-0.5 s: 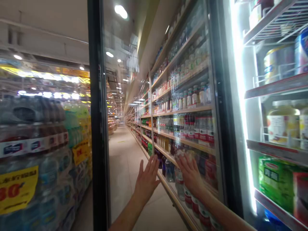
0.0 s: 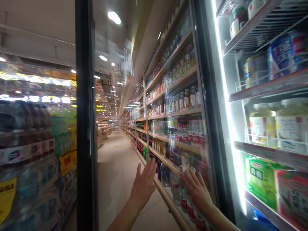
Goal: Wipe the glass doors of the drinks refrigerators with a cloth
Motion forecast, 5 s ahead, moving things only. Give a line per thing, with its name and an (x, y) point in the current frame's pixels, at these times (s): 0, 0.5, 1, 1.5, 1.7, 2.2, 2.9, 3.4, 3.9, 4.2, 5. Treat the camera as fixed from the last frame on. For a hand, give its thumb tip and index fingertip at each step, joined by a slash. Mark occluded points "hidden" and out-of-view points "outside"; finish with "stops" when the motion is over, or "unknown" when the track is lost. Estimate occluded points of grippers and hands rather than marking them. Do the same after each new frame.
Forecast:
small pale cloth: (187, 171) (205, 145) (204, 126) (177, 142) (194, 126) (160, 140) (150, 141) (149, 129) (117, 163) (110, 164) (123, 186)
black-framed glass refrigerator door: (147, 119) (148, 118) (148, 117) (147, 116) (148, 116) (148, 115) (150, 116) (152, 117) (156, 119) (158, 122) (156, 122)
left hand: (159, 181)/(158, 163) (171, 169)/(169, 152) (162, 149)/(159, 135) (157, 148)/(155, 135) (157, 149)/(155, 136) (149, 150)/(145, 136) (138, 155)/(134, 141) (125, 164)/(120, 149) (111, 184)/(110, 168) (104, 207)/(105, 189) (103, 198)/(104, 180)
right hand: (191, 179)/(181, 169) (205, 163)/(202, 150) (200, 142)/(200, 130) (187, 147)/(178, 136) (187, 142)/(184, 130) (169, 145)/(161, 137) (155, 148)/(147, 141) (147, 148)/(141, 139) (127, 166)/(117, 160) (118, 174)/(107, 168) (134, 187)/(121, 185)

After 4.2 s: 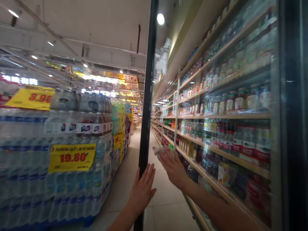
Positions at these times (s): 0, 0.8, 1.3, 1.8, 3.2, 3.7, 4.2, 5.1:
small pale cloth: (160, 151) (170, 174) (214, 140) (202, 104) (226, 46) (205, 47) (207, 40) (176, 9)
black-framed glass refrigerator door: (209, 122) (206, 121) (201, 111) (199, 106) (209, 40) (211, 48) (216, 44) (213, 46)
left hand: (155, 185)/(155, 170) (155, 177)/(157, 163) (172, 153)/(170, 140) (174, 138)/(171, 125) (237, 58)/(232, 46) (208, 55)/(210, 45) (199, 45)/(202, 34) (191, 19)/(187, 12)
right hand: (167, 162)/(159, 154) (180, 179)/(169, 172) (212, 157)/(203, 146) (206, 116)/(201, 106) unknown

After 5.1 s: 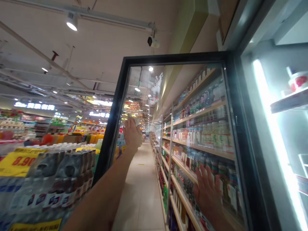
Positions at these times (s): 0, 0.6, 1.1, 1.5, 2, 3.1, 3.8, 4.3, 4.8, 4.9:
small pale cloth: (134, 124) (127, 117) (167, 126) (160, 139) (127, 144) (150, 159) (172, 145) (159, 132) (178, 134) (213, 130)
black-framed glass refrigerator door: (176, 148) (175, 143) (176, 142) (180, 145) (179, 147) (168, 145) (162, 144) (164, 145) (163, 148) (161, 145)
left hand: (149, 129)/(148, 120) (137, 119)/(134, 111) (158, 128)/(160, 119) (152, 143)/(155, 133) (143, 160)/(144, 148) (146, 166)/(153, 160) (164, 144)/(172, 138) (160, 146)/(157, 128) (149, 156)/(144, 134) (148, 157)/(143, 135)
right hand: (198, 182)/(199, 170) (175, 144)/(176, 132) (175, 145)/(177, 133) (175, 145)/(177, 134) (176, 145)/(178, 133) (181, 145)/(180, 133) (190, 144)/(190, 131) (189, 145)/(190, 132) (174, 141)/(172, 132) (200, 134)/(199, 125)

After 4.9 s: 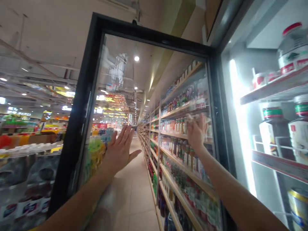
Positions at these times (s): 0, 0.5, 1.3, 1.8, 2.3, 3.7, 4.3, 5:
small pale cloth: (196, 121) (202, 124) (202, 122) (173, 122) (194, 136) (175, 176) (201, 187) (203, 190)
left hand: (140, 150)/(134, 130) (139, 149)/(133, 130) (139, 148)/(134, 131) (138, 148)/(133, 131) (136, 155)/(132, 140) (131, 179)/(130, 164) unknown
right hand: (186, 125)/(185, 118) (198, 125)/(200, 119) (189, 126)/(192, 118) (175, 130)/(173, 119) (188, 144)/(186, 134) (180, 185)/(175, 172) (186, 196)/(187, 182) (195, 198)/(195, 186)

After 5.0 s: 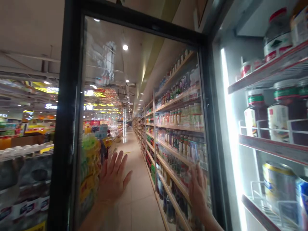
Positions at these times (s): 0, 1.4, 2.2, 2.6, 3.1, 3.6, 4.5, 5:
small pale cloth: (195, 171) (174, 103) (151, 114) (152, 113) (150, 129) (133, 118) (124, 117) (149, 137)
black-framed glass refrigerator door: (141, 132) (145, 130) (146, 131) (152, 129) (155, 128) (154, 128) (158, 127) (157, 128)
left hand: (129, 169)/(127, 155) (128, 169)/(126, 156) (131, 161)/(131, 148) (154, 122)/(155, 110) (143, 133)/(150, 124) (138, 126)/(143, 117) (132, 130)/(137, 121) (148, 150)/(154, 141)
right hand: (189, 179)/(188, 168) (174, 112)/(170, 104) (150, 126)/(147, 113) (158, 126)/(156, 114) (163, 124)/(163, 113) (162, 125)/(163, 113) stops

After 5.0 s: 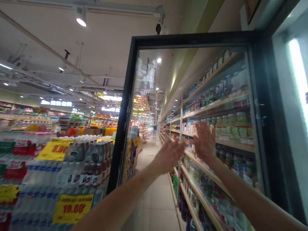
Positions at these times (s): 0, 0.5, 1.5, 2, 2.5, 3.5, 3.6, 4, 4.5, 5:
small pale cloth: (180, 146) (161, 177) (154, 141) (160, 114) (138, 109) (158, 126) (181, 120) (176, 132) (188, 136) (226, 160)
black-framed glass refrigerator door: (190, 138) (192, 140) (192, 137) (185, 137) (184, 140) (179, 139) (178, 139) (177, 139) stops
left hand: (179, 159)/(185, 151) (153, 167)/(162, 160) (150, 146)/(158, 139) (162, 122)/(166, 114) (151, 118)/(151, 107) (153, 139)/(152, 126) (153, 138)/(153, 126) (153, 142)/(152, 129) (153, 161)/(149, 148) (153, 160)/(149, 147)
right hand: (194, 136)/(197, 123) (194, 137)/(195, 124) (192, 137)/(192, 125) (192, 137)/(192, 125) (192, 138)/(193, 125) (160, 131)/(156, 122) (185, 128)/(179, 119) (180, 141)/(174, 131) (191, 150)/(183, 139) (208, 165)/(211, 151)

